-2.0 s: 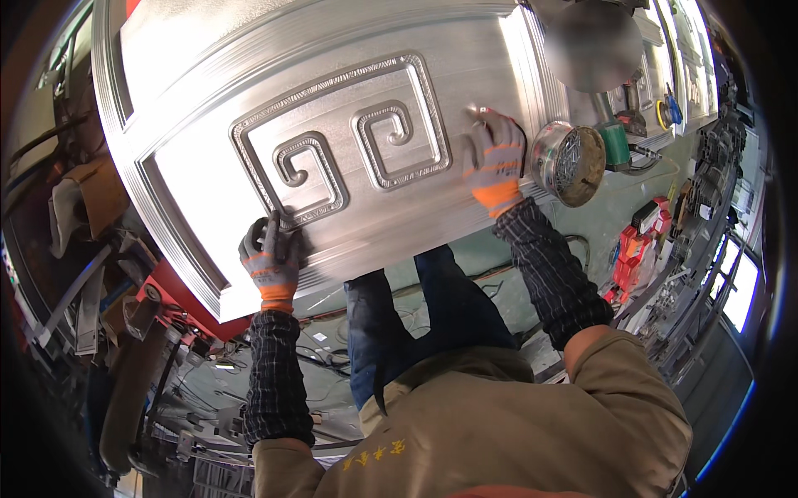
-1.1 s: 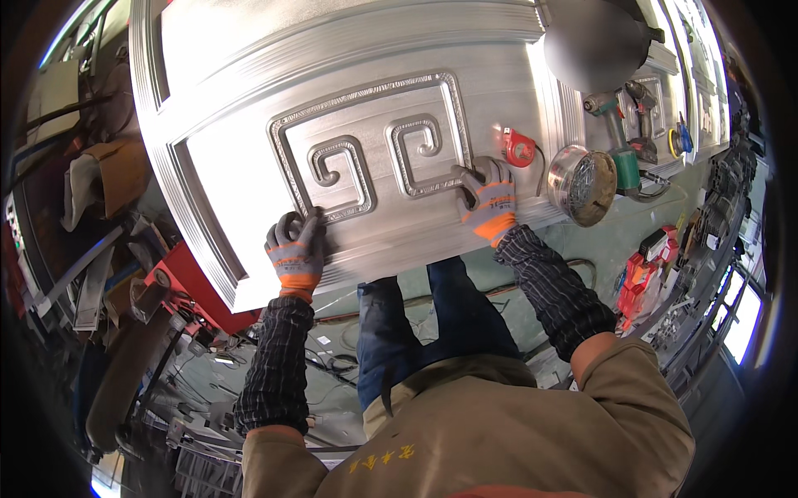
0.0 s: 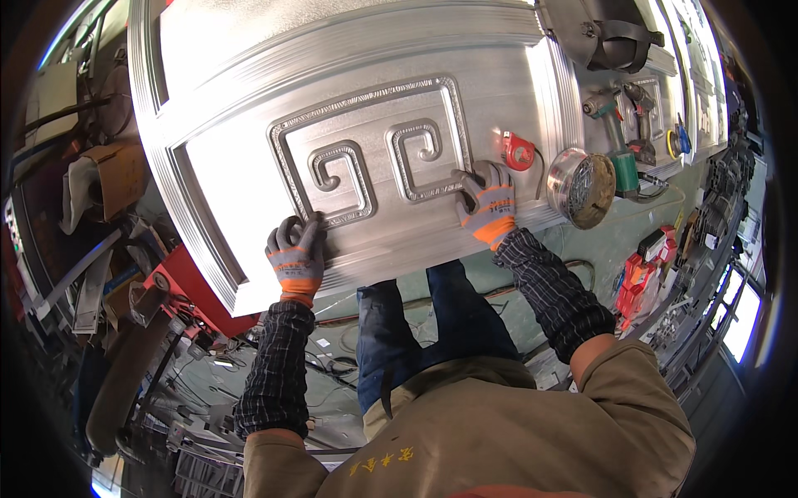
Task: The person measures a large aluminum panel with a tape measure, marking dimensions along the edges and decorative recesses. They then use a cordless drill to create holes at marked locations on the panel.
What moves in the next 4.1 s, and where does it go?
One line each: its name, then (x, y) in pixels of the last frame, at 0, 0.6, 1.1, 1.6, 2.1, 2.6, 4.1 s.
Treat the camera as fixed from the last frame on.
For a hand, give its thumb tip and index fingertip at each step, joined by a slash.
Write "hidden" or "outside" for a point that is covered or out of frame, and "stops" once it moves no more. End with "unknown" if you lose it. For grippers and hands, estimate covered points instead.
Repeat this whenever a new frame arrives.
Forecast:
red tape measure: (517, 152) (517, 152) (517, 152) (480, 180) (393, 260) (355, 296) (349, 287)
left hand: (320, 238)/(317, 217) (320, 239)/(317, 219) (314, 241)/(310, 218) (399, 216)/(393, 202) (283, 162)/(291, 162) (279, 137)/(276, 137) (281, 137)/(263, 128)
right hand: (460, 204)/(454, 171) (460, 202)/(454, 172) (482, 181)/(500, 144) (470, 191)/(484, 138) (380, 267)/(378, 247) (347, 293)/(343, 286) (340, 286)/(332, 286)

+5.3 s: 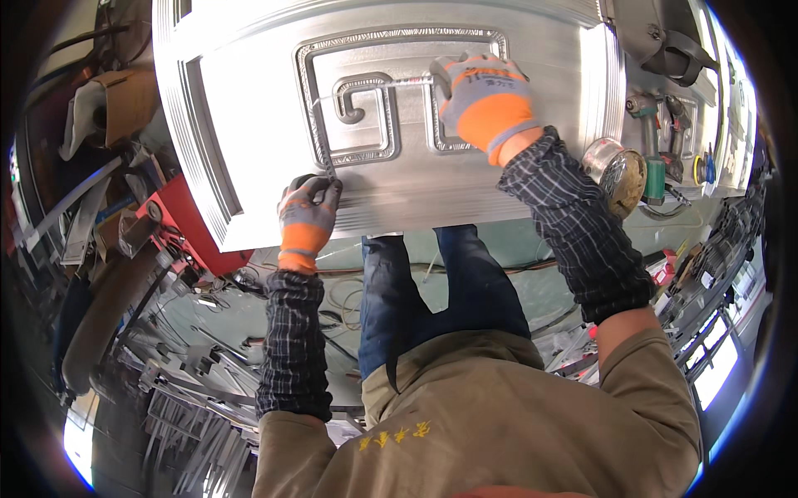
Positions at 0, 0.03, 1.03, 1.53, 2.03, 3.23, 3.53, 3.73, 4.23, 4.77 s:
red tape measure: (449, 82) (445, 85) (451, 94) (452, 95) (491, 125) (473, 220) (475, 219) (474, 220) stops
left hand: (332, 185)/(327, 185) (336, 186)/(331, 186) (340, 189)/(336, 187) (337, 186)/(333, 183) (297, 175)/(295, 173) (470, 79)/(448, 84) (471, 78)/(450, 84) (469, 79)/(449, 84) (443, 52)/(427, 30) (422, 45)/(419, 26)
right hand: (452, 93)/(454, 69) (446, 98)/(447, 73) (449, 104)/(448, 84) (450, 113)/(451, 85) (487, 142)/(488, 115) (456, 213)/(445, 209) (463, 195)/(444, 204) (461, 197)/(442, 206) (460, 205)/(456, 213) (464, 212)/(460, 213)

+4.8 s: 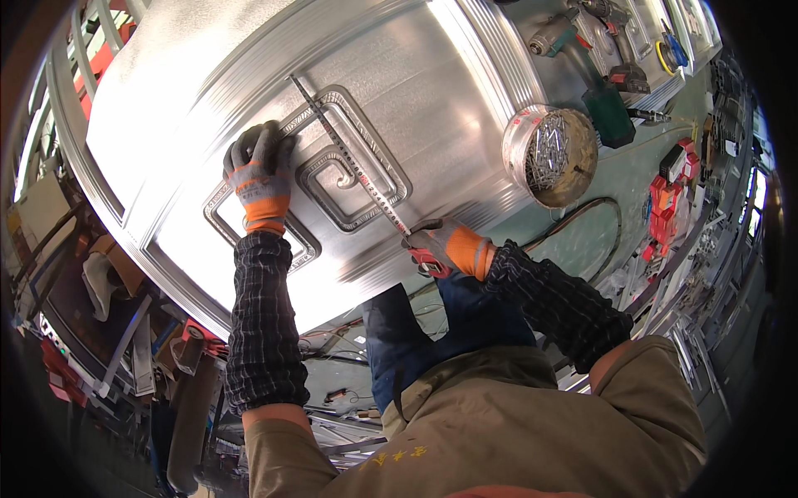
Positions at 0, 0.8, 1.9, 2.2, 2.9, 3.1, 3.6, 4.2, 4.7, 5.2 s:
red tape measure: (426, 260) (426, 260) (427, 261) (427, 261) (427, 261) (427, 262) (429, 259) (376, 311) (339, 318) (334, 315)
right hand: (418, 253)/(416, 255) (426, 255)/(411, 245) (427, 260)/(410, 247) (429, 258)/(411, 244) (429, 256)/(411, 245) (429, 257)/(411, 245) (428, 255)/(409, 244) (384, 299)/(371, 293) (354, 313)/(345, 305) (345, 306)/(335, 298)

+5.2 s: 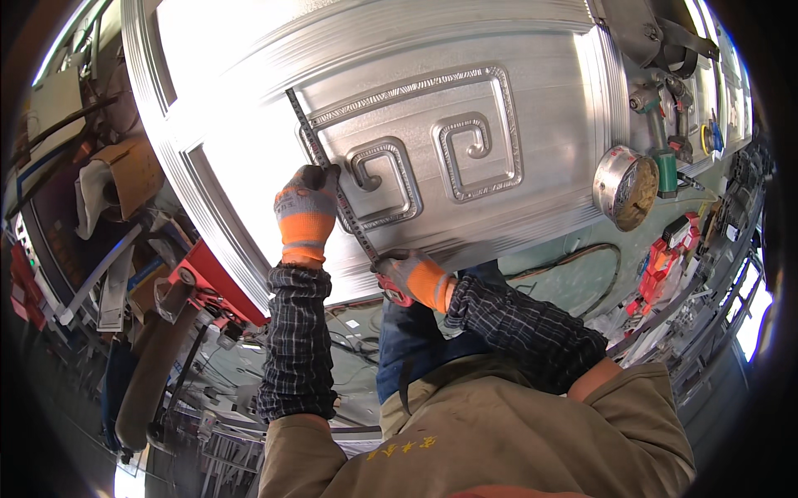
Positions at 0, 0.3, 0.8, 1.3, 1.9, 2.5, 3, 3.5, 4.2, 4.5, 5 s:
red tape measure: (391, 286) (390, 286) (388, 287) (387, 286) (388, 286) (436, 305) (528, 156) (430, 129) (425, 141) (428, 145) (449, 150)
left hand: (334, 170)/(325, 175) (332, 173)/(323, 176) (335, 172)/(324, 179) (338, 170)/(326, 176) (307, 172)/(294, 166) (253, 217)/(225, 200) (361, 255)/(355, 252) (375, 241)/(371, 239) (369, 241)/(367, 235) stops
right hand: (393, 281)/(382, 271) (385, 287)/(374, 276) (387, 283)/(377, 272) (380, 268)/(367, 269) (382, 274)/(377, 271) (428, 293)/(425, 288) (516, 136)/(514, 105) (428, 109)/(424, 91) (421, 113)/(425, 107) (427, 113)/(429, 106) (448, 125)/(438, 106)

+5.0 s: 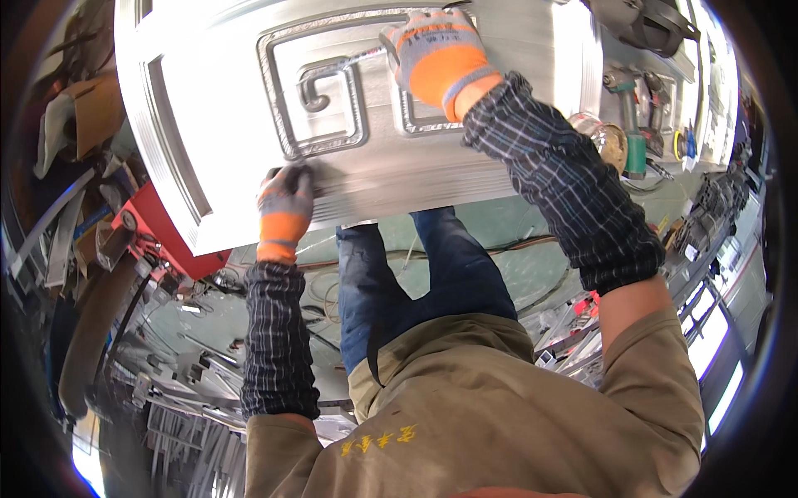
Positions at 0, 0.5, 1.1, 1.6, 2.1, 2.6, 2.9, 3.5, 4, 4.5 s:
red tape measure: (399, 47) (532, 116) (551, 83) (544, 83) (544, 83) (544, 83) (544, 83) (544, 83) (480, 133) (459, 125)
left hand: (303, 175)/(302, 171) (323, 159)/(278, 124) (308, 162)/(285, 125) (309, 167)/(297, 134) (308, 168)/(298, 133) (307, 167)/(299, 133) (303, 169)/(295, 137) (317, 169)/(283, 128) (422, 146)/(418, 127) (262, 130)/(272, 135)
right hand: (406, 54)/(399, 38) (502, 117)/(508, 104) (494, 108)/(506, 87) (459, 152)/(458, 127) (459, 146)/(462, 121) (460, 149)/(463, 123) (459, 142)/(459, 123) (501, 106)/(530, 78) (475, 139)/(487, 65) (461, 141)/(448, 111)

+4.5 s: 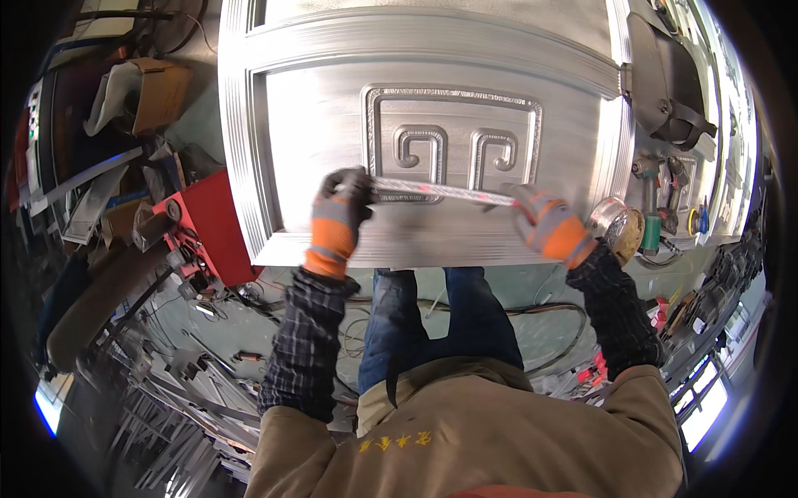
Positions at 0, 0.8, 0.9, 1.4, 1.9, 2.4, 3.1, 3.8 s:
red tape measure: (526, 205) (535, 163) (535, 161) (534, 159) (534, 159) (534, 158) (536, 161) (465, 250)
left hand: (357, 170)/(363, 175) (286, 150)/(293, 152) (286, 150)/(294, 152) (285, 150)/(294, 152) (284, 150)/(293, 152) (284, 149)/(291, 152) (283, 150)/(293, 153) (467, 228)/(457, 195)
right hand: (518, 215)/(512, 188) (540, 181)/(543, 163) (539, 181)/(544, 162) (537, 181)/(545, 165) (537, 174)/(541, 161) (537, 181)/(541, 159) (536, 179)/(542, 161) (452, 230)/(449, 217)

